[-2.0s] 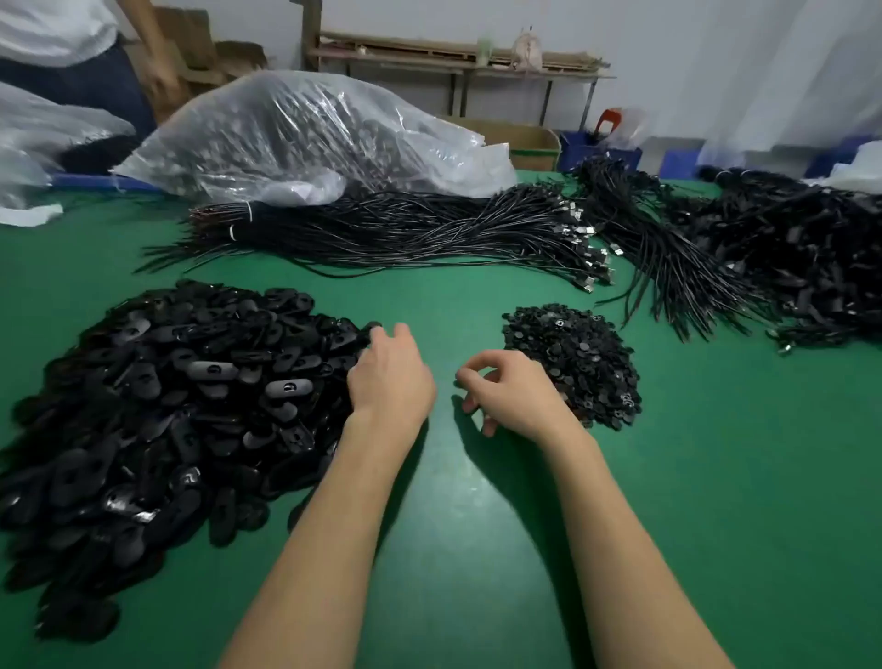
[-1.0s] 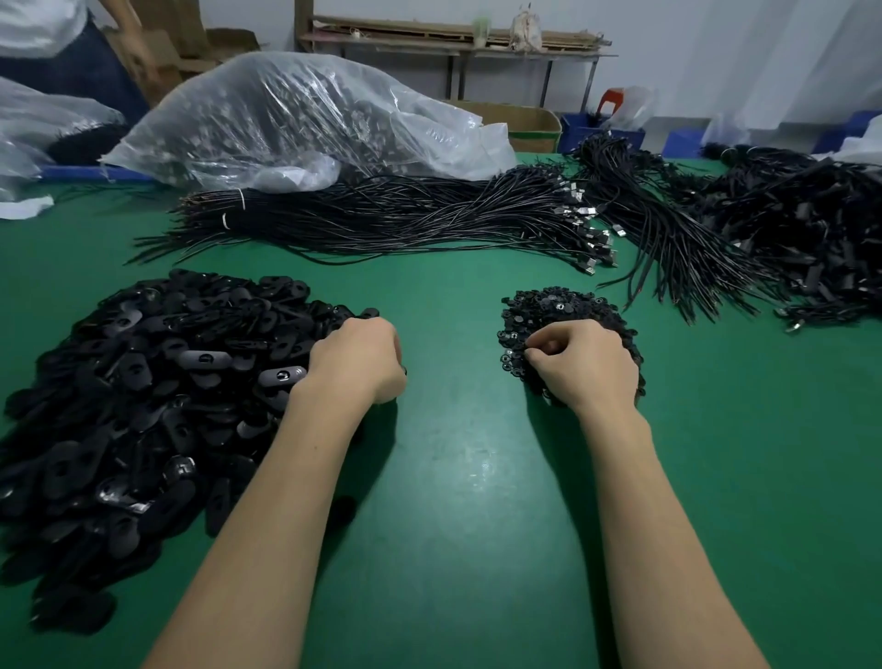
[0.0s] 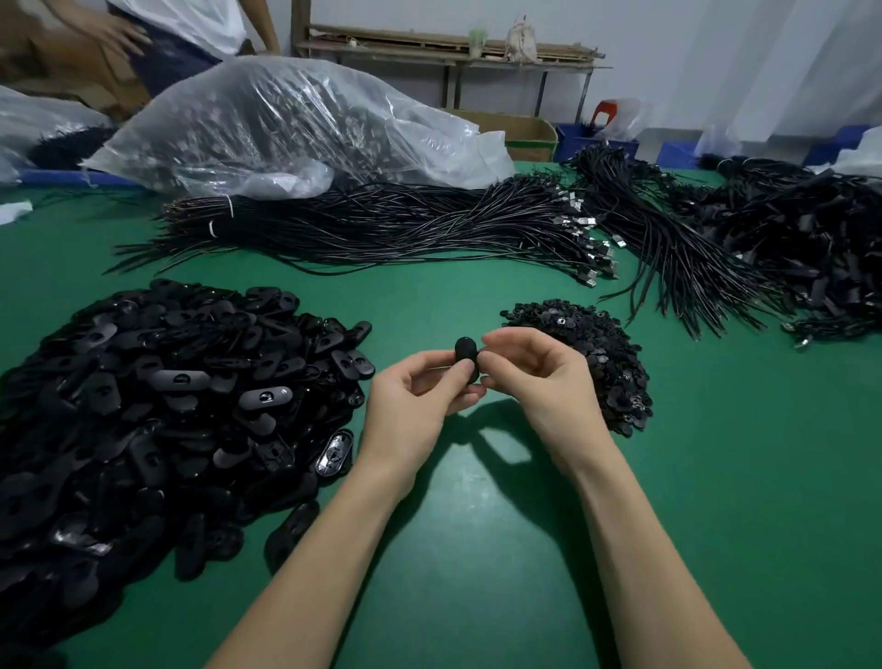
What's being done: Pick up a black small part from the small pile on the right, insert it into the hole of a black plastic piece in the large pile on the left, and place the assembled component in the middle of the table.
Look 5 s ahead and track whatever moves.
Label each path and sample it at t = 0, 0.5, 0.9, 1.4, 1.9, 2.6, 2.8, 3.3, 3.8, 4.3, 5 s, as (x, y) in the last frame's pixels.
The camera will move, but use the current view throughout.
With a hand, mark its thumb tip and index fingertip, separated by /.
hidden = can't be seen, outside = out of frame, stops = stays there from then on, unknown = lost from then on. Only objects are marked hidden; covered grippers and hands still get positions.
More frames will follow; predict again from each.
black oval plastic piece: (467, 357) (466, 355) (469, 352) (460, 354) (465, 352) (467, 352) (465, 352) (455, 357) (456, 360) (454, 361) (448, 359)
left hand: (467, 364)/(467, 355) (464, 366)/(465, 354) (463, 363)/(460, 357) (457, 368)/(449, 345) (451, 353)/(461, 353) (455, 359)/(464, 352) (454, 357)/(462, 351) (459, 362)/(454, 359) (450, 368)/(455, 361) stops
right hand: (484, 358)/(486, 343) (485, 359)/(483, 355) (489, 355)/(489, 352) (484, 355)/(483, 353) (473, 360)/(475, 359) (473, 359)/(476, 361) (472, 357)/(479, 361) (465, 369)/(468, 360) (464, 370)/(471, 365) (467, 371)/(472, 367) (462, 367)/(464, 369)

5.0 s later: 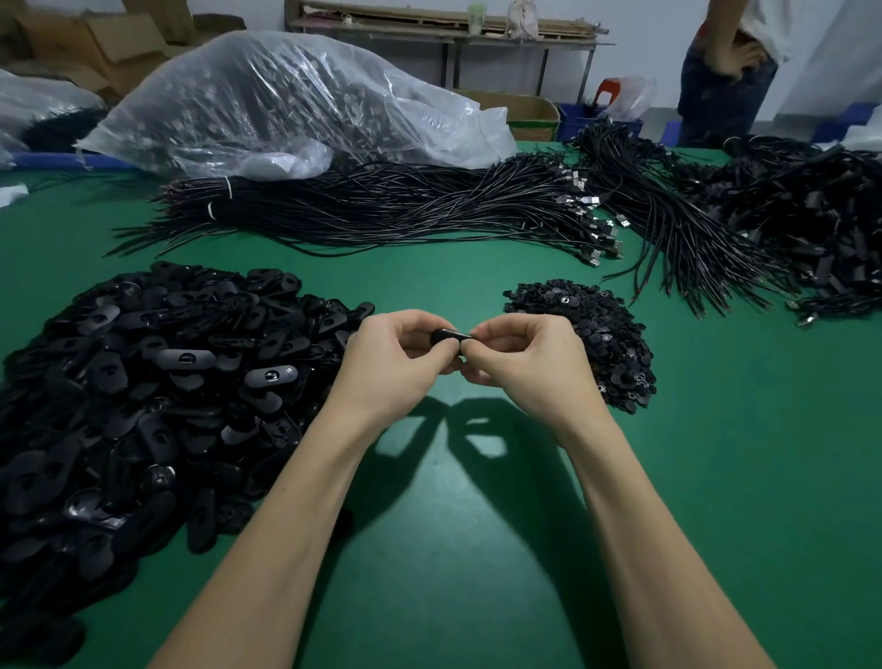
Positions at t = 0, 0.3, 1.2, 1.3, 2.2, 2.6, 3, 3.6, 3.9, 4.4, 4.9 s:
black oval plastic piece: (452, 338) (448, 331) (434, 293) stops
black oval plastic piece: (360, 314) (360, 314) (360, 314) (360, 314) (365, 317) (449, 297) (467, 351) (468, 357) (466, 353) (467, 344) (456, 328)
left hand: (451, 343)/(457, 339) (441, 330)/(429, 321) (432, 355)/(414, 358) (434, 356)/(414, 360) (432, 360)/(412, 362) (435, 350)/(425, 344) (450, 334)/(457, 342) (447, 336)/(457, 346) (444, 336)/(452, 340) (443, 334)/(449, 334) (448, 338)/(451, 320)
right hand: (466, 346)/(469, 347) (467, 344)/(470, 325) (433, 295)/(449, 298) (430, 293)/(444, 287) (368, 320)/(365, 309) (446, 294)/(444, 294) (474, 354)/(473, 345) (560, 355)/(553, 339) (561, 348)/(554, 344) (551, 349)/(555, 348) (501, 330)/(498, 320)

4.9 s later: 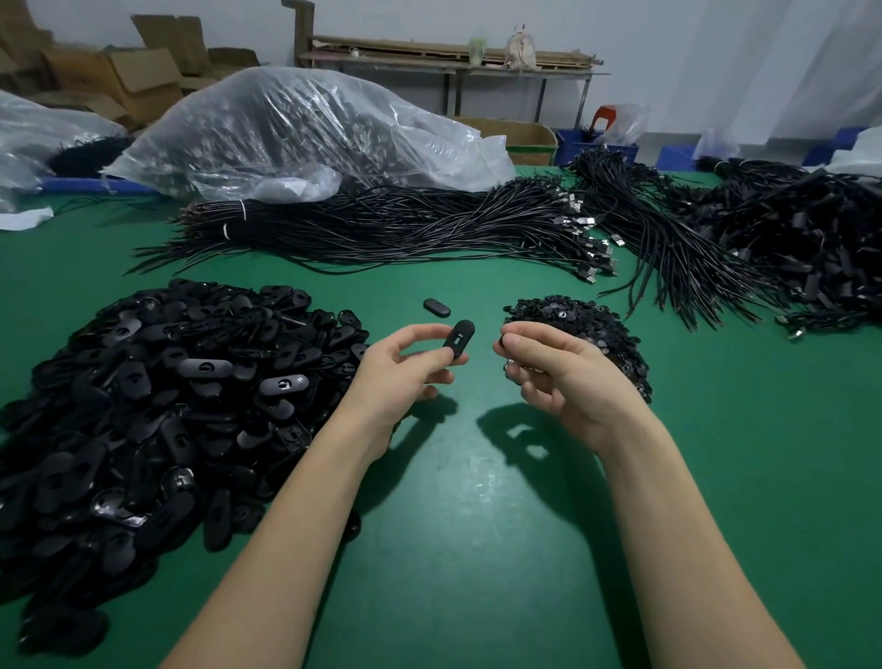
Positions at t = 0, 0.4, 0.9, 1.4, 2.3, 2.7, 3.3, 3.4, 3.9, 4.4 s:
small black button insert: (502, 339) (489, 340) (492, 339) (476, 343) hidden hidden hidden hidden hidden hidden
left hand: (451, 349)/(454, 332) (466, 346)/(468, 347) (466, 357)/(460, 334) (453, 336)/(457, 329) (462, 355)/(464, 344) stops
right hand: (501, 341)/(498, 332) (489, 347)/(484, 337) (492, 344)/(489, 338) (479, 346)/(481, 344) (476, 337)/(481, 335) (469, 347)/(480, 342) (483, 353)/(482, 350) (482, 354)/(481, 351) (476, 354)/(476, 352) (474, 352)/(473, 355)

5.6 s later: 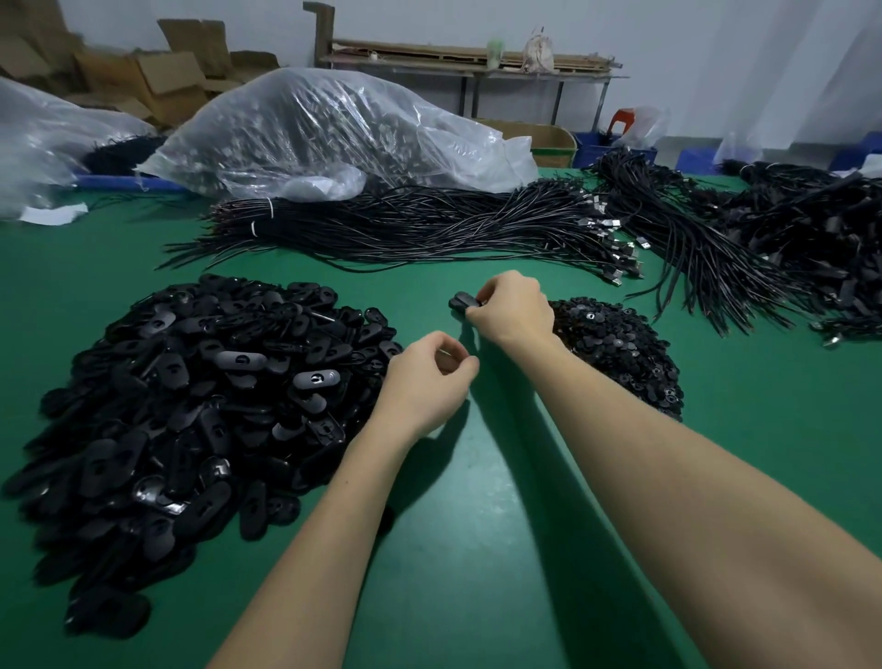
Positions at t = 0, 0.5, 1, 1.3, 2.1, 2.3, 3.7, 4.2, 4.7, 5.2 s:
black oval plastic piece: (390, 349) (390, 349) (395, 349) (425, 294) (503, 380) (501, 376) (504, 361) (503, 361) (499, 358) (503, 351)
left hand: (473, 353)/(470, 357) (474, 363)/(472, 361) (474, 368)/(466, 378) (465, 366)/(460, 359) (495, 389)/(506, 366) (508, 392)/(508, 368) (514, 371)/(500, 357) (511, 370)/(507, 351) (509, 367)/(504, 350) (512, 359)/(511, 343)
right hand: (469, 308)/(480, 305) (422, 319)/(423, 324) (384, 334)/(391, 315) (415, 288)/(425, 290) (498, 376)/(507, 351) (501, 376)/(510, 353) (520, 359)/(519, 355) (512, 358)/(511, 358) (507, 355)/(509, 353) (509, 353)/(513, 344)

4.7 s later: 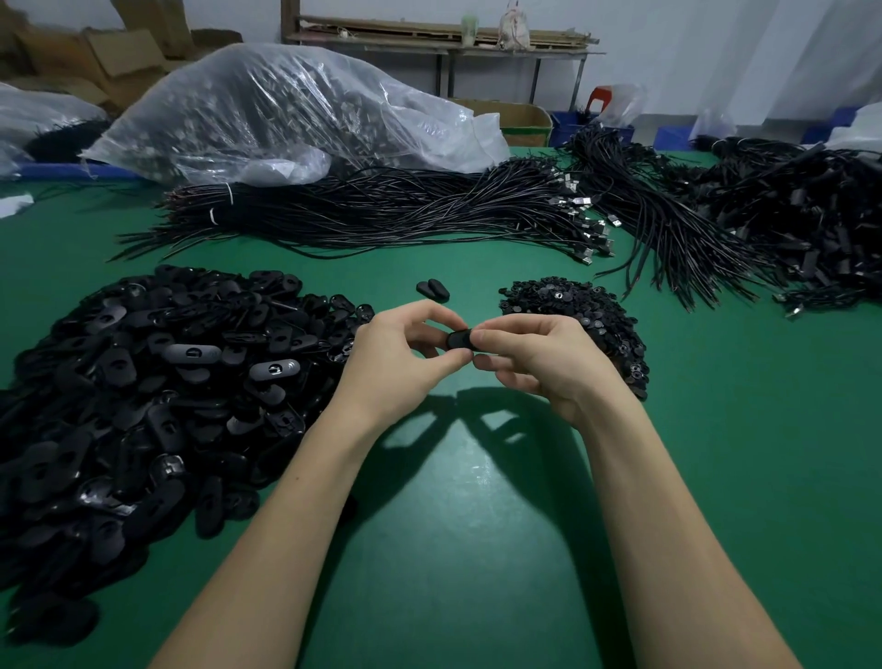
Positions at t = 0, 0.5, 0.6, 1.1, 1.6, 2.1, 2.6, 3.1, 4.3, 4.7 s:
black oval plastic piece: (460, 341) (463, 333) (466, 332) (468, 333) (459, 334) (452, 333) (452, 337) (452, 341) hidden (446, 281)
black oval plastic piece: hidden hidden hidden hidden hidden hidden hidden (412, 323) (421, 307) (456, 339)
left hand: (472, 350)/(466, 332) (475, 341)/(473, 325) (466, 333)/(468, 324) (460, 338)/(462, 333) (457, 336)/(461, 331) (455, 336)/(456, 332) (456, 335)/(455, 336) (458, 332)/(444, 314) (449, 348)/(440, 344) (447, 337)/(449, 331)
right hand: (470, 337)/(473, 335) (471, 335)/(475, 326) (472, 334)/(476, 323) (481, 340)/(474, 330) (472, 339)/(474, 333) (467, 340)/(468, 340) (467, 342)/(468, 341) (462, 355)/(463, 338) (431, 302)/(424, 300) (453, 335)/(460, 306)

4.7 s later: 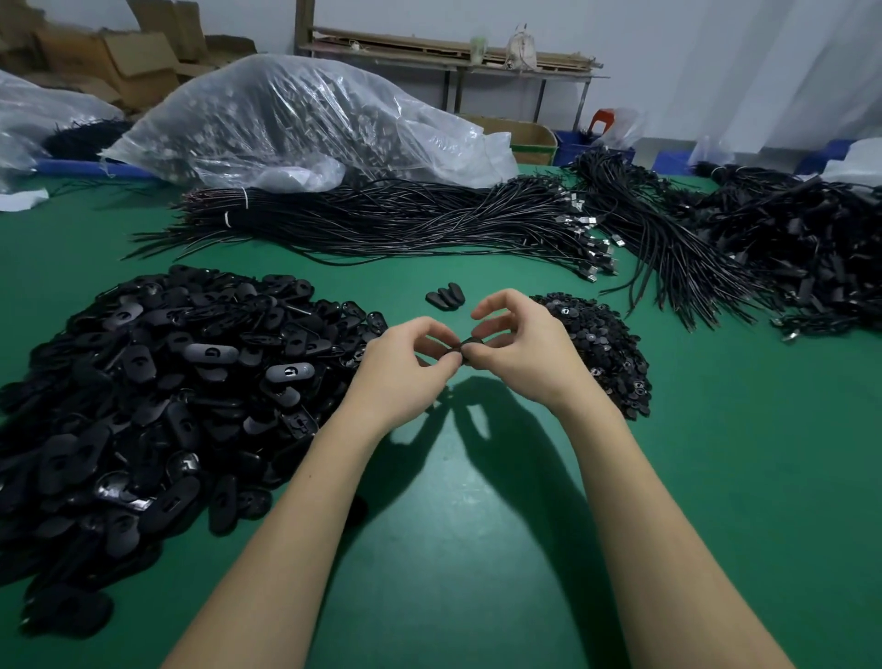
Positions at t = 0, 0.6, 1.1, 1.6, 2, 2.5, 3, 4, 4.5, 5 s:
black oval plastic piece: (467, 349) (446, 349) (452, 355) (458, 348) (458, 348) (465, 343) stops
small black button insert: hidden hidden hidden hidden hidden (492, 325) (477, 336) hidden hidden hidden
left hand: (459, 347)/(460, 341) (442, 352)/(449, 329) (449, 342)/(449, 339) (453, 336)/(444, 337) stops
right hand: (464, 346)/(472, 317) (545, 359)/(534, 340) (564, 344)/(553, 328) (550, 341)/(541, 337) (561, 344)/(547, 341) (499, 327)/(491, 325) (484, 339)/(478, 335) (474, 335)/(475, 334) stops

